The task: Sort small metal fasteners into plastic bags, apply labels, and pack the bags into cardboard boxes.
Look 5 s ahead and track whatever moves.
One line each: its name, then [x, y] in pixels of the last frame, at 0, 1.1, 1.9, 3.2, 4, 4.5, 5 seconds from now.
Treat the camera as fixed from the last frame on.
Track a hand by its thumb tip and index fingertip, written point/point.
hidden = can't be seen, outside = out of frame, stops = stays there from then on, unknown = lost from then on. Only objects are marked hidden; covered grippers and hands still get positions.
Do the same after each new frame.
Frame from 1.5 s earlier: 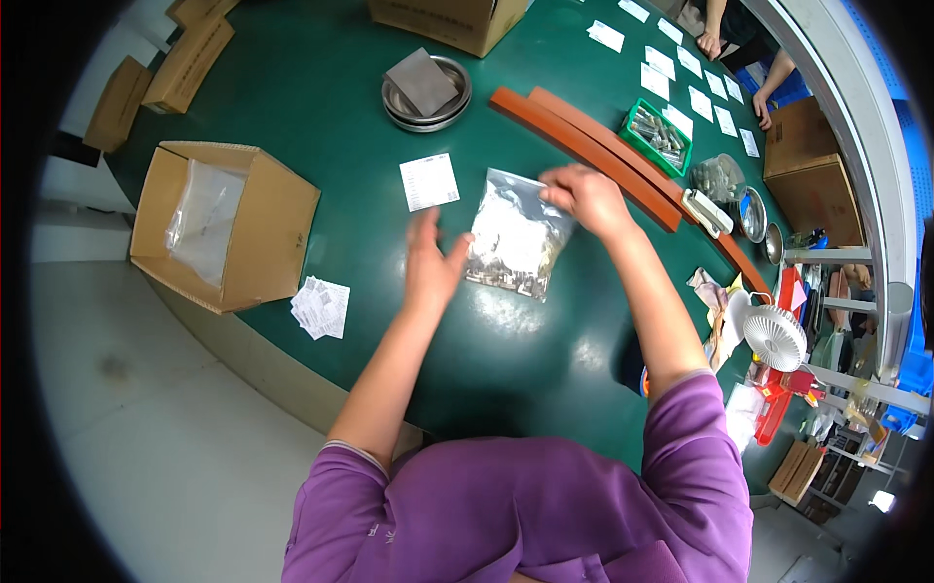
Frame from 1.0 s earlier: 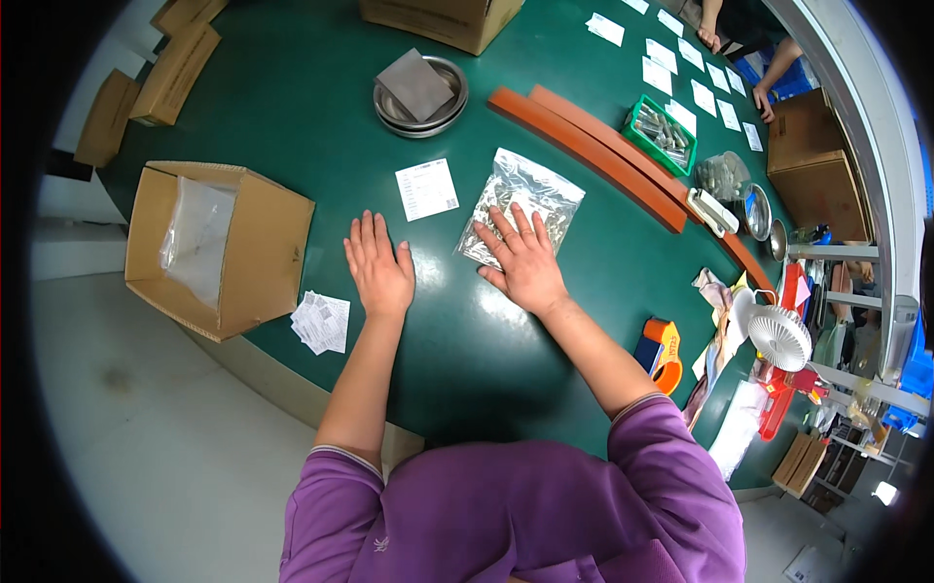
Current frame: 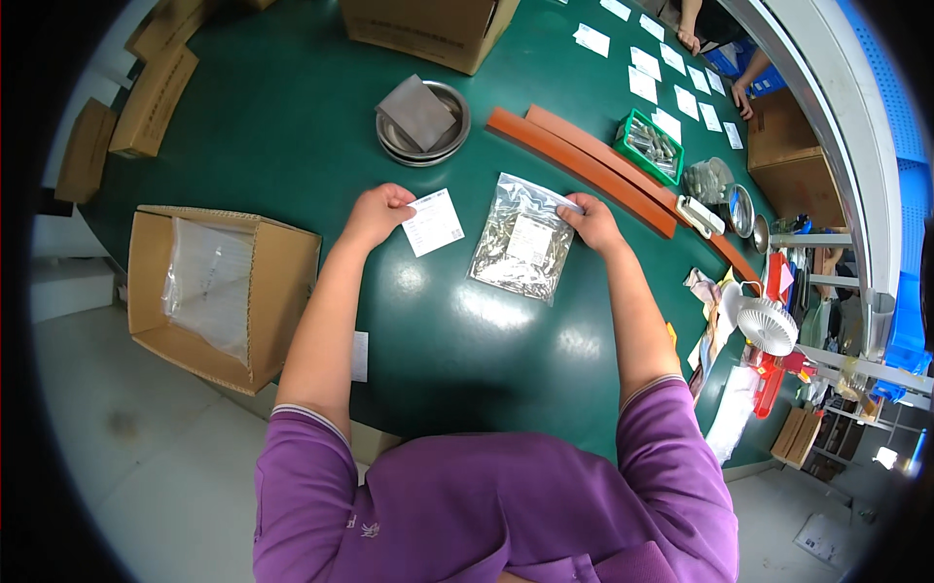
clear zip bag of small metal fasteners: [524, 239] [525, 241] [525, 242] [514, 240] [533, 280] [367, 466] [138, 434]
white printed paper label: [432, 222] [430, 226] [431, 225] [423, 227] [531, 277] [341, 507] [118, 457]
left hand: [412, 213]/[409, 203] [411, 213]/[413, 206] [410, 212]/[411, 207] [401, 211]/[401, 208] [526, 260]/[522, 251] [331, 497]/[324, 470] [117, 443]/[119, 437]
right hand: [558, 211]/[562, 208] [559, 212]/[562, 209] [558, 212]/[563, 210] [549, 209]/[554, 205] [545, 273]/[543, 244] [373, 467]/[363, 443] [126, 419]/[120, 394]

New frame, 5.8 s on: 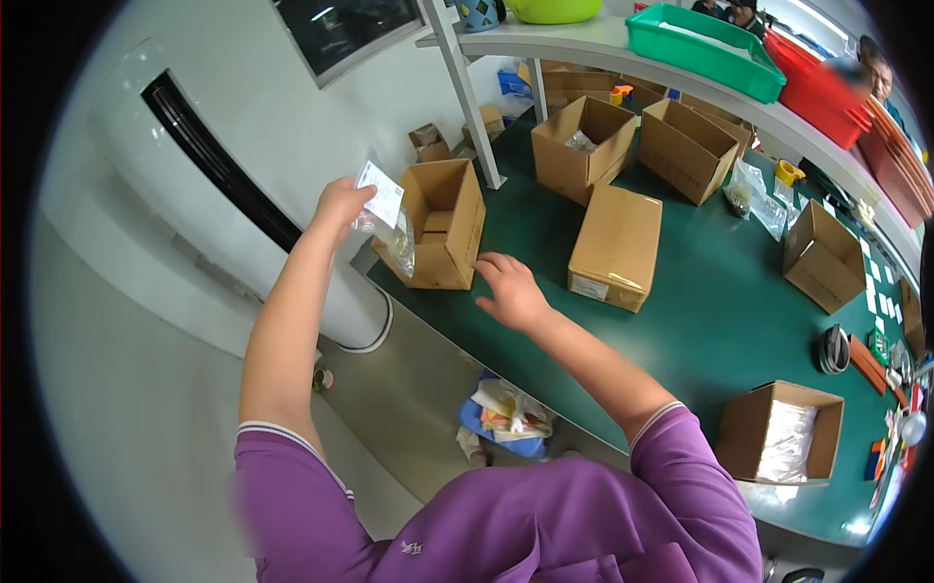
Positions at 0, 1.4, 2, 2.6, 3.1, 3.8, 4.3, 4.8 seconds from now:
clear zip bag of small metal fasteners: [387, 227] [471, 285] [443, 277] [448, 264] [457, 293] [658, 383] [755, 282] [807, 281]
white printed paper label: [381, 194] [450, 294] hidden hidden [444, 308] [618, 394] hidden hidden
small open cardboard box: [435, 223] [476, 263] [466, 262] [466, 262] [462, 281] [647, 370] [754, 262] [776, 258]
left hand: [374, 189]/[374, 190] [440, 289]/[431, 277] [440, 273]/[441, 274] [404, 275]/[385, 292] [412, 331]/[410, 318] [584, 431]/[585, 410] [738, 269]/[727, 271] [736, 359]/[728, 365]
right hand: [484, 301]/[478, 266] [435, 320]/[436, 310] [694, 459]/[699, 438] [852, 452]/[861, 443] [717, 309]/[715, 279] [733, 365]/[739, 343] [840, 477]/[852, 462] [838, 473]/[834, 465]

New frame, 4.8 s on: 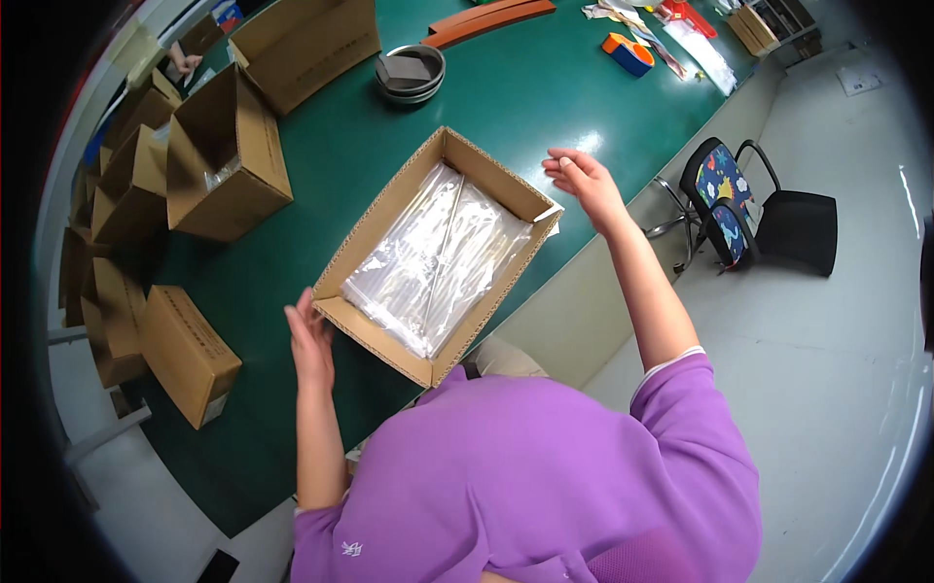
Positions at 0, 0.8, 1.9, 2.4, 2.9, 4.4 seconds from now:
open cardboard box of bagged tubes: [436, 257] [409, 260] [404, 272] [417, 269] [396, 299] [396, 299]
nearly empty clear plastic bag: [435, 258] [418, 272] [557, 127] stops
pile of white paper labels: [540, 216] [540, 216] [540, 216] [540, 216] [533, 209] [512, 193]
clear pack of long metal tubes: hidden hidden [416, 269] [432, 258] [410, 288] [410, 288]
left hand: [287, 306]/[308, 288] [349, 334]/[331, 323] [313, 321]/[303, 313] [289, 316]/[289, 296] [245, 392]/[243, 377] [535, 240]/[505, 224]
right hand: [562, 159]/[550, 153] [456, 235]/[432, 232] [559, 127]/[553, 114] [501, 195]/[472, 188] [547, 225]/[537, 189] [520, 170]/[514, 160]

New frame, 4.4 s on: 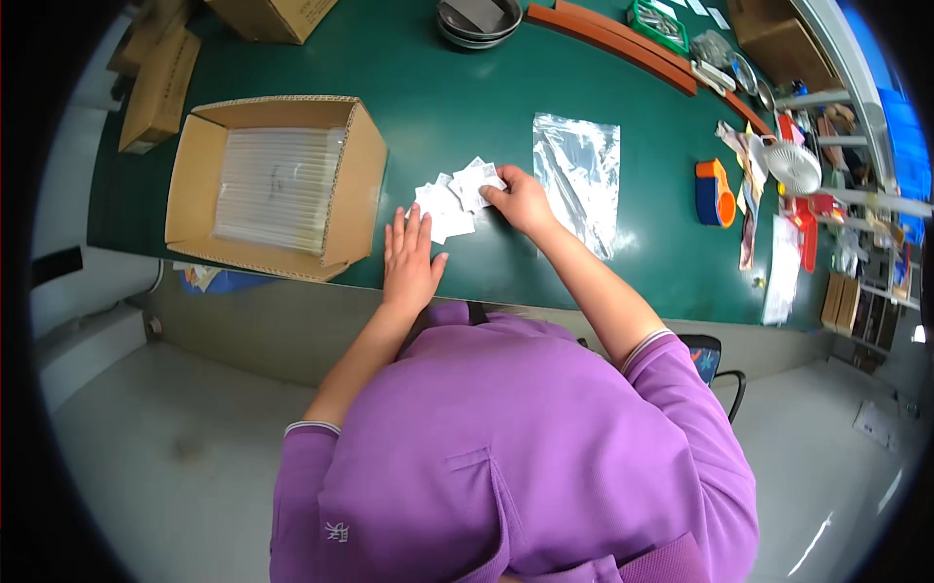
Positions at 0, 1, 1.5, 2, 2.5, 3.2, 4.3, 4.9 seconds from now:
open cardboard box of bagged tubes: [274, 187] [274, 187] [274, 187] [274, 187] [277, 183] [252, 178] stops
pile of white paper labels: [460, 198] [471, 166] [480, 151] [453, 140] stops
clear pack of long metal tubes: [276, 188] [276, 188] [276, 188] [276, 188] [280, 192] [310, 191] [211, 193] [188, 225]
left hand: [437, 255]/[423, 216] [479, 254]/[471, 216] [463, 283]/[453, 247] [205, 326]/[191, 312] [181, 162]/[215, 145] [274, 153]/[283, 140] [173, 200]/[174, 189] [156, 252]/[155, 243]
right hand: [490, 186]/[499, 175] [487, 179]/[458, 160] [465, 197]/[443, 176] [387, 101]/[363, 61] [397, 116]/[401, 95] [295, 180]/[305, 142] [197, 180]/[199, 168] [160, 209]/[161, 213]

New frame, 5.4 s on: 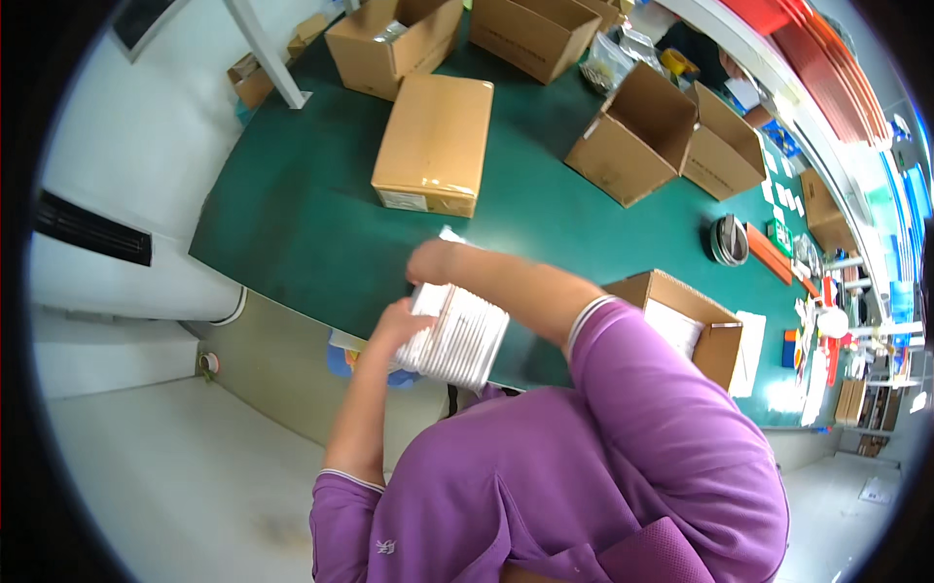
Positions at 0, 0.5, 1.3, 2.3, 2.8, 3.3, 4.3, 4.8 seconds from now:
clear pack of long metal tubes: [673, 328] [673, 328] [637, 343] [639, 338] [633, 342] [638, 337] [735, 378] [591, 334]
left hand: [431, 318]/[419, 309] [530, 319]/[535, 302] [626, 304]/[627, 296] [650, 317]/[648, 302] [654, 320]/[650, 308] [651, 327]/[649, 317] [692, 335]/[696, 309] [463, 372]/[455, 360]
right hand: [430, 281]/[420, 281] [677, 343]/[674, 313] [653, 331]/[655, 314] [654, 339]/[668, 309] [650, 339]/[662, 311] [661, 345]/[660, 314] [756, 385]/[757, 357] [637, 393]/[653, 354]

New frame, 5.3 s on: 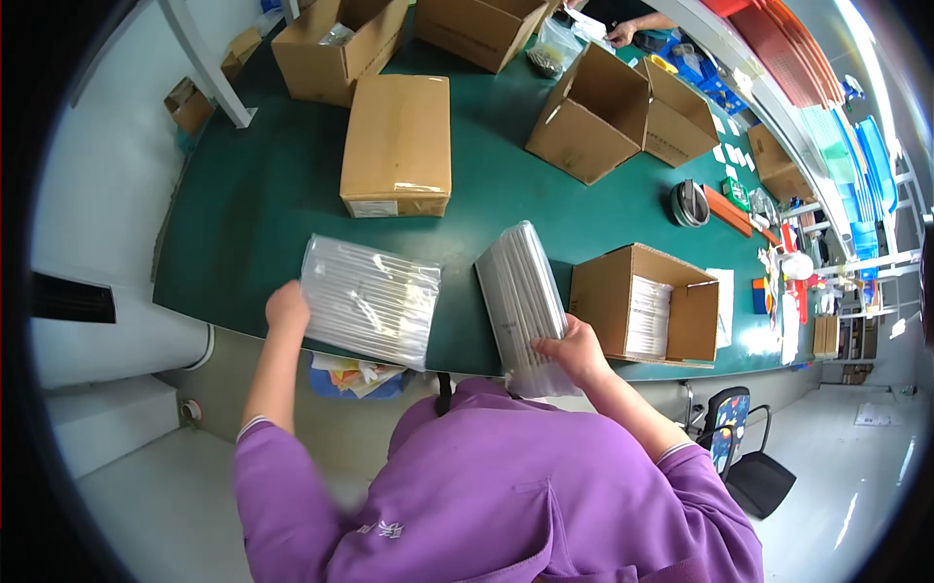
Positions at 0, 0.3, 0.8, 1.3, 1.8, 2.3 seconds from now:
clear pack of long metal tubes: [369, 302] [371, 285] [362, 304] [371, 309] [405, 281] [427, 279]
clear pack of long metal tubes: [525, 309] [520, 314] [515, 300] [517, 290] [499, 301] [521, 301]
left hand: [299, 296]/[300, 294] [422, 264]/[394, 230] [427, 363]/[437, 330] [382, 310]/[359, 265] [416, 279]/[408, 238] [524, 315]/[520, 273]
right hand: [536, 342]/[541, 325] [541, 340]/[542, 326] [538, 323]/[540, 309] [485, 338]/[486, 293] [469, 379]/[462, 331] [690, 327]/[689, 301]

